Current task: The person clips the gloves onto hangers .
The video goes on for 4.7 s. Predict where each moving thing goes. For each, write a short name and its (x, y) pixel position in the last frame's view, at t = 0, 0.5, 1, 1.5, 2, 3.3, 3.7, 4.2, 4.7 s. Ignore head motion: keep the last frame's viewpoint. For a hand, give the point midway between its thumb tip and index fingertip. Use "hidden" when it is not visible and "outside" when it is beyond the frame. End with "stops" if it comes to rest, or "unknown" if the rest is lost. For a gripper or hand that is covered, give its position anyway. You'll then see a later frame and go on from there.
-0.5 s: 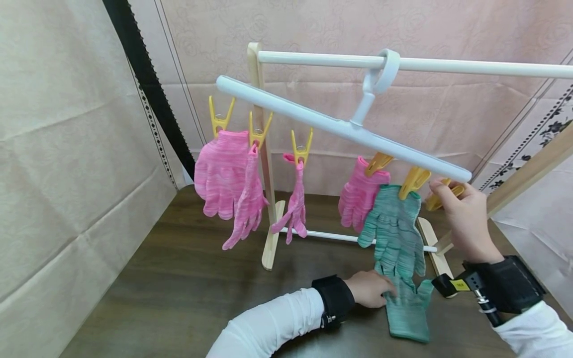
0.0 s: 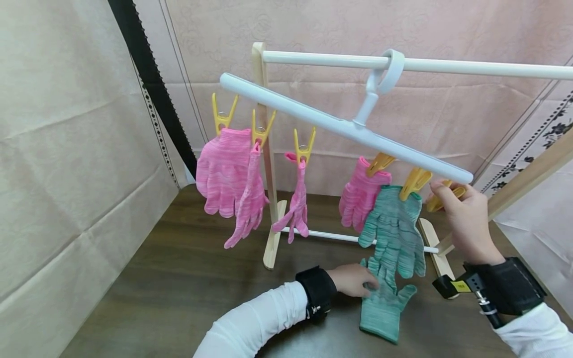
green knit glove: (383, 301) (367, 292) (356, 285) (360, 285) (360, 283) (359, 290) (354, 293) (368, 300) (392, 299)
left hand: (372, 292) (355, 287) (340, 284) (345, 282) (341, 273) (384, 310) (374, 306) (390, 297) (406, 292)

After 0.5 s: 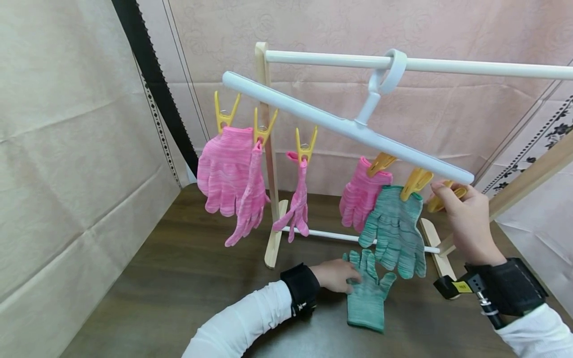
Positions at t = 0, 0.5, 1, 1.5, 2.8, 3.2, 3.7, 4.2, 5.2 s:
green knit glove: (367, 292) (356, 285) (360, 285) (360, 283) (359, 291) (354, 293) (368, 300) (393, 299) (412, 263)
left hand: (355, 288) (339, 284) (344, 282) (341, 273) (384, 311) (374, 306) (390, 297) (407, 292) (411, 247)
right hand: (434, 185) (434, 186) (433, 190) (432, 192) (427, 190) (426, 191) (425, 190) (425, 191) (419, 194)

